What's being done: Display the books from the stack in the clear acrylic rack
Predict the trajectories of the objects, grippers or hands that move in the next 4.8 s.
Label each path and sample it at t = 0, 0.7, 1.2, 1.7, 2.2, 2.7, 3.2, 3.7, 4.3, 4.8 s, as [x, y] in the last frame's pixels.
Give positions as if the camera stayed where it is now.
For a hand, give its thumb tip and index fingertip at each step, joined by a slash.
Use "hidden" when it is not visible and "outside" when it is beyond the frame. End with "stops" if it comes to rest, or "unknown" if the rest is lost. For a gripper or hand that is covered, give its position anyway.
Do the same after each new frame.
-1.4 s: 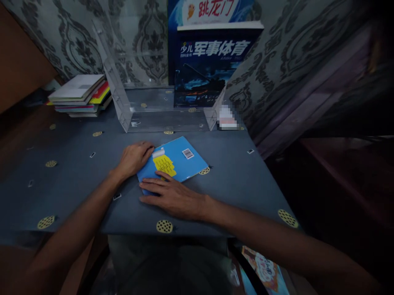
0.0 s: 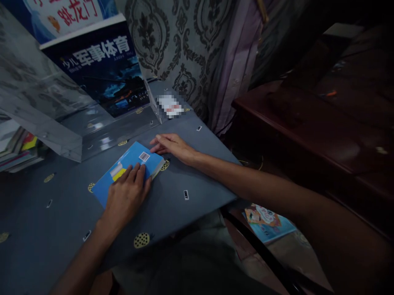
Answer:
small blue book with a yellow heart on the cover: [127, 175] [127, 175] [128, 176] [117, 179] [117, 177] [116, 178] [117, 177] [117, 180] [115, 181] [113, 181]
left hand: [148, 177]/[145, 167] [150, 178]/[147, 167] [149, 181]/[145, 168] [139, 177]/[133, 168] [138, 176]/[134, 168] [137, 175]/[134, 167] [139, 176]/[135, 168] [125, 217]/[121, 185] [121, 214]/[120, 194] [119, 213]/[120, 194]
right hand: [154, 134]/[151, 144] [153, 134]/[151, 145] [152, 135]/[150, 146] [140, 140]/[137, 146] [147, 135]/[144, 143] [148, 134]/[145, 142] [146, 137]/[143, 145] [148, 174]/[143, 168] [139, 156]/[131, 158] [129, 208]/[120, 209]

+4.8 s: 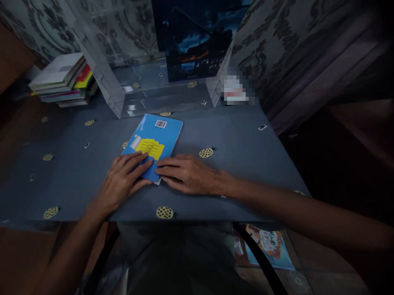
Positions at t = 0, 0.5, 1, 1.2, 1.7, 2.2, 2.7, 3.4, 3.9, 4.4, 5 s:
small blue book with a yellow heart on the cover: [153, 147] [152, 146] [151, 148] [151, 148] [151, 149] [151, 151] [152, 152] [153, 150] [155, 141] [145, 134] [174, 146]
left hand: [150, 179]/[153, 162] [148, 175]/[152, 162] [138, 159]/[134, 144] [140, 152]/[134, 137] [145, 130]/[136, 136] [142, 128]/[136, 136] [150, 136]/[148, 124] [144, 130]/[144, 112] [143, 128]/[142, 108] [131, 131]/[136, 121] [154, 147]/[164, 144]
right hand: [162, 179]/[153, 176] [157, 188]/[156, 183] [174, 140]/[171, 135] [174, 140]/[173, 130] [173, 145]/[174, 131] [173, 145]/[173, 130] [176, 142]/[174, 125] [174, 143]/[173, 139] [174, 150]/[167, 141] [188, 134]/[178, 129] [198, 133]/[186, 135]

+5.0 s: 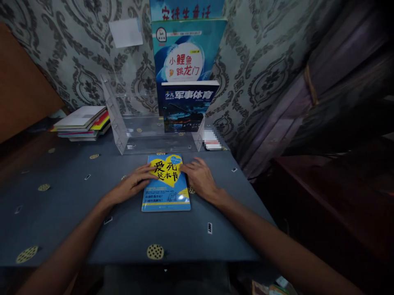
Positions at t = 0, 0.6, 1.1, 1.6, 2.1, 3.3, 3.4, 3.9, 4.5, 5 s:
small blue book with a yellow heart on the cover: [166, 181] [165, 181] [165, 181] [165, 181] [161, 182] [161, 181] [160, 181] [162, 182] [173, 159] [173, 161]
left hand: [150, 181]/[158, 179] [154, 182]/[157, 177] [154, 183]/[156, 176] [154, 182]/[154, 172] [151, 175]/[151, 165] unknown
right hand: [186, 172]/[177, 172] [170, 169]/[169, 158] [176, 202]/[171, 168] [180, 216]/[172, 178] [178, 199]/[172, 178] [184, 174]/[177, 166] [183, 174]/[177, 166] [181, 176]/[180, 162] [190, 163]/[185, 158] [190, 171]/[194, 175]

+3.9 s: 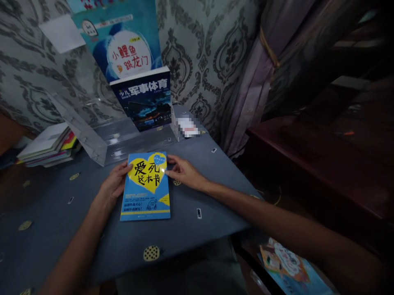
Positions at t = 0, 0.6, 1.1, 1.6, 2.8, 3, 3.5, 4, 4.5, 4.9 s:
small blue book with a yellow heart on the cover: [147, 184] [144, 161] [150, 161] [148, 161] [152, 154] [153, 145] [152, 127] [147, 114] [140, 92] [140, 91]
left hand: [137, 167]/[138, 160] [119, 155]/[123, 141] [146, 172]/[143, 160] [146, 172]/[143, 162] [146, 165]/[145, 153] [147, 156]/[146, 143] [147, 139]/[145, 130] [143, 126]/[140, 117] [136, 107]/[134, 98] [136, 108]/[131, 101]
right hand: [163, 173]/[161, 159] [161, 160]/[158, 156] [168, 166]/[174, 168] [169, 166]/[176, 168] [166, 157]/[171, 161] [166, 149]/[169, 151] [164, 130]/[167, 132] [159, 117]/[163, 119] [154, 96]/[159, 98] [155, 94]/[159, 93]

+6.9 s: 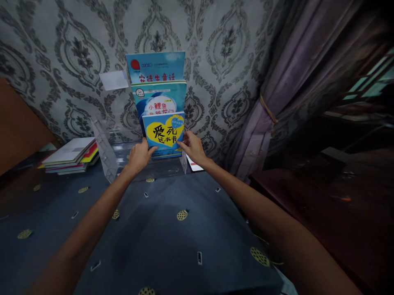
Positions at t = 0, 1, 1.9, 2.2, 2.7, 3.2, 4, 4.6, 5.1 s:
left hand: [156, 146]/[150, 143] [158, 150]/[148, 145] [157, 149]/[151, 146] [157, 149]/[151, 145] [156, 149]/[150, 144] [156, 149]/[151, 145] [156, 149]/[151, 144] [154, 148]/[148, 144] [125, 142]/[129, 136]
right hand: [177, 142]/[180, 138] [182, 142]/[181, 136] [182, 144]/[180, 141] [182, 145]/[181, 142] [181, 144]/[182, 139] [179, 142]/[182, 133] [179, 143]/[183, 134] [179, 143]/[183, 135] [184, 143]/[188, 135]

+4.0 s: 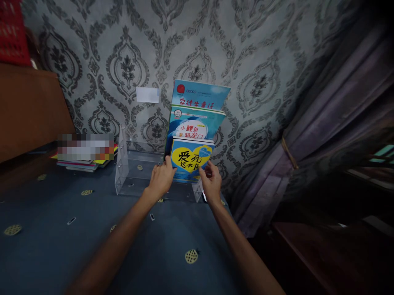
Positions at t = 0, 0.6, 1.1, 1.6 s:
left hand: [174, 168]/[169, 161] [173, 167]/[167, 161] [147, 154]/[152, 149] [157, 166]/[162, 163]
right hand: [200, 167]/[204, 159] [200, 168]/[204, 160] [206, 169]/[210, 162] [204, 178]/[206, 170]

